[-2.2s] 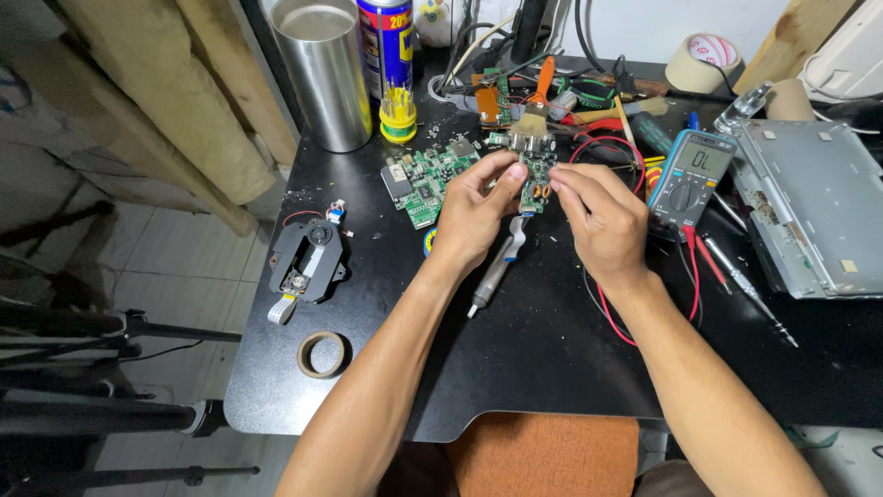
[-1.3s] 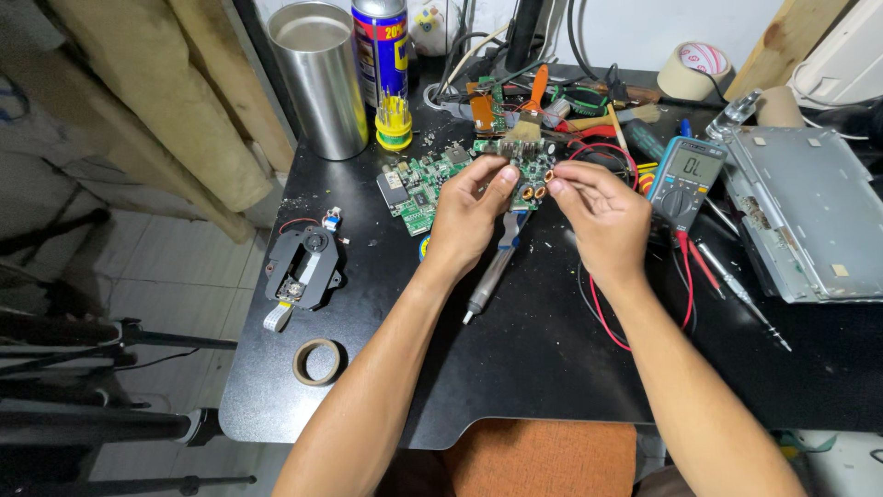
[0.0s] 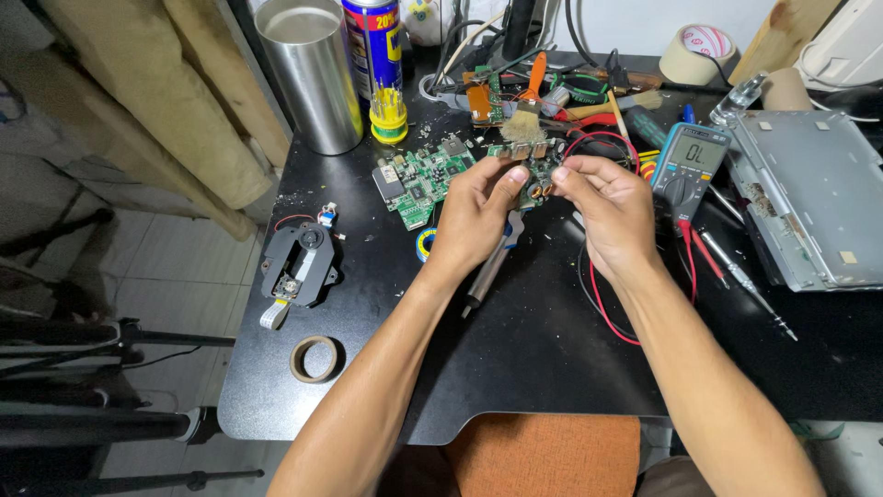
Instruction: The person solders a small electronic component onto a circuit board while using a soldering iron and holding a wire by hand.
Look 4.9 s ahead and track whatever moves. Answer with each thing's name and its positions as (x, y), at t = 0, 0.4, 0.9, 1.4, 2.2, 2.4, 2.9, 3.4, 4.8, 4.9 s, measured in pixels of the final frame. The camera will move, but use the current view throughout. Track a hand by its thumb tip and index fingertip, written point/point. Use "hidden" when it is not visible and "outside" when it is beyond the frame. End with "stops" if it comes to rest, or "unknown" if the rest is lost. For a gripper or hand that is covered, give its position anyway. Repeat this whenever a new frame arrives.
green circuit board with USB ports and ribbon cable: (538, 170) (531, 165) (567, 161) (560, 161) (555, 158) (561, 152) (596, 161) (583, 151) (589, 160) (587, 161)
left hand: (524, 173)/(533, 162) (523, 168)/(523, 155) (519, 172)/(518, 144) (531, 173)/(534, 160) (524, 179)/(530, 162) (522, 175)/(527, 161) (529, 180)/(527, 159) (530, 189)/(530, 168) stops
right hand: (560, 176)/(560, 165) (560, 170)/(556, 156) (552, 187)/(541, 164) (541, 193)/(532, 176) (538, 192)/(533, 173) (544, 185)/(541, 155) (578, 173)/(577, 153) (547, 188)/(557, 154) (552, 186)/(563, 165) (553, 187)/(560, 169)

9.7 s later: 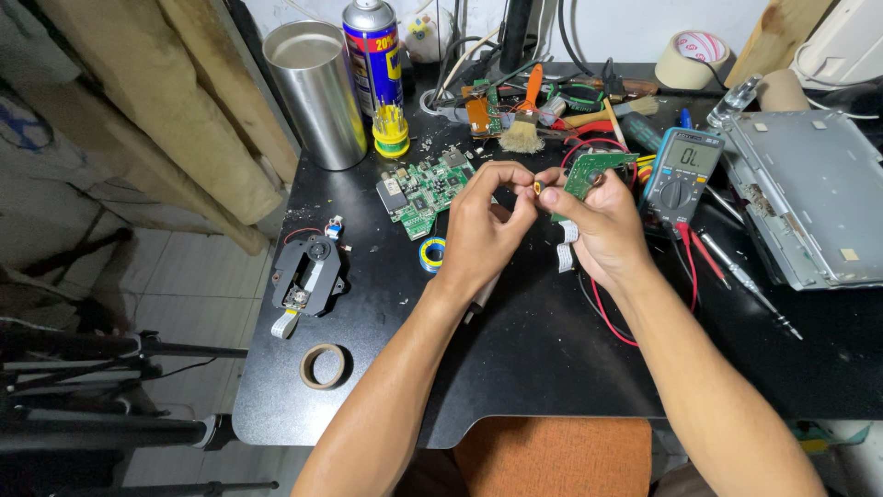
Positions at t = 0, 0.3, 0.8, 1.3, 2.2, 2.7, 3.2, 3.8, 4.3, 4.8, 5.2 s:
green circuit board with USB ports and ribbon cable: (585, 173) (588, 172) (588, 172) (581, 179) (596, 172) (598, 173) (564, 179) (548, 164) (535, 171) (540, 164) (499, 90)
small copper toroid coil: (538, 186) (538, 187) (538, 188) (532, 198) (545, 185) (542, 189) (538, 193) (532, 181) (558, 152) (591, 116) (569, 20)
left hand: (531, 192)/(524, 180) (531, 195)/(528, 182) (527, 194)/(527, 183) (530, 198)/(519, 193) (539, 194)/(534, 172) (539, 200)/(538, 179) (538, 199)/(538, 194) (531, 191)/(528, 182) (527, 196)/(525, 168) (530, 161)/(524, 148) (478, 112)/(491, 48)
right hand: (547, 195)/(561, 169) (551, 193)/(567, 171) (550, 193)/(569, 170) (542, 206)/(562, 173) (554, 191)/(575, 169) (557, 191)/(575, 172) (539, 208)/(561, 167) (542, 198)/(602, 131) (543, 196)/(547, 176) (595, 124)/(581, 106) (576, 30)/outside

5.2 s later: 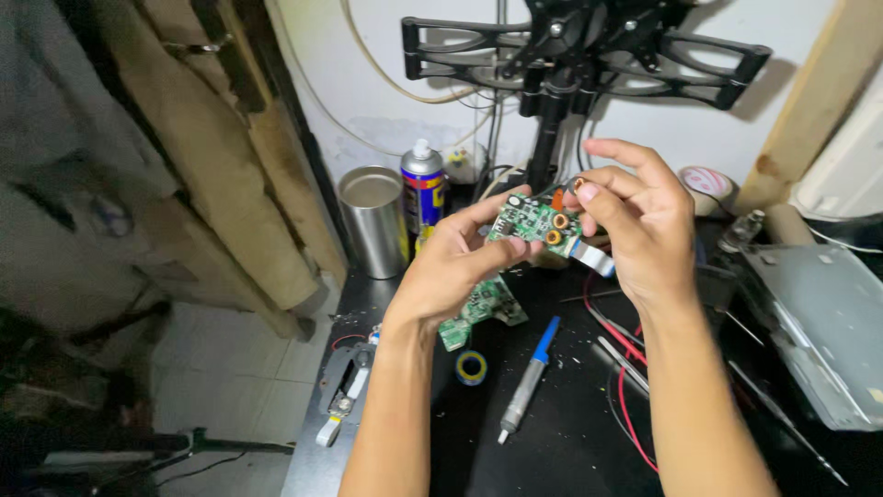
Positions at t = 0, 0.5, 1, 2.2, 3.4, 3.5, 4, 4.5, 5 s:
green circuit board with USB ports and ribbon cable: (533, 221) (482, 195) (490, 188) (496, 188) (505, 175) (507, 175) (510, 174) stops
small copper toroid coil: (579, 184) (521, 187) (519, 187) (528, 187) (533, 173) (534, 172) (532, 171) (532, 172) (528, 178)
left hand: (518, 236)/(527, 194) (462, 187)/(451, 157) (459, 183)/(468, 150) (466, 182)/(475, 142) (473, 173)/(474, 140) (475, 174)/(476, 143) (480, 172)/(487, 151) stops
right hand: (584, 190)/(584, 151) (521, 198)/(522, 170) (525, 203)/(532, 177) (532, 202)/(537, 184) (538, 187)/(544, 175) (541, 188)/(547, 167) (540, 183)/(543, 164) (541, 181)/(543, 163) (539, 187)/(537, 174)

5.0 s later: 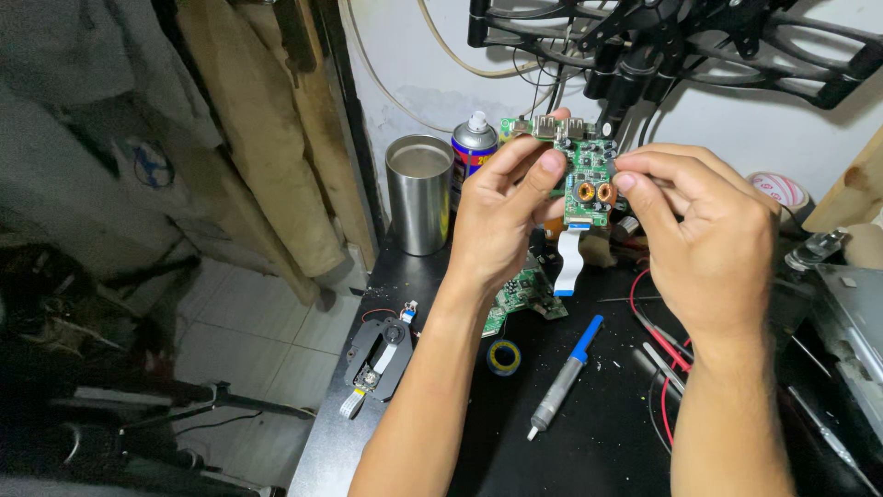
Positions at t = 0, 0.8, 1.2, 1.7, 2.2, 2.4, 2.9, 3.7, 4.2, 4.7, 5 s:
left hand: (553, 156)/(564, 130) (556, 157)/(565, 128) (557, 160)/(566, 136) (563, 167)/(569, 140) (566, 165)/(569, 130) (569, 166)/(571, 130) (575, 172)/(576, 129) stops
right hand: (627, 177)/(626, 161) (625, 174)/(624, 158) (617, 176)/(618, 161) (615, 184)/(616, 170) (613, 178)/(615, 159) (622, 184)/(624, 168) (621, 183)/(621, 170) (616, 182)/(618, 171) (608, 186)/(611, 171) (606, 180)/(612, 164) (610, 179)/(613, 166)

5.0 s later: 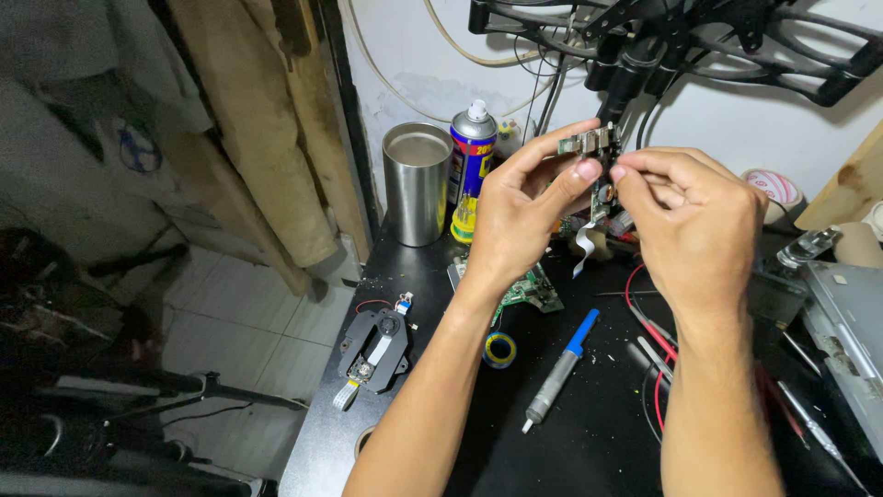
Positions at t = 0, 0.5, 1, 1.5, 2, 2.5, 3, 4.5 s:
left hand: (594, 168)/(594, 125) (588, 167)/(589, 129) (588, 166)/(581, 137) (581, 176)/(593, 173) (580, 172)/(597, 168) (577, 170)/(593, 162) (587, 180)/(598, 161) (583, 172)/(589, 159)

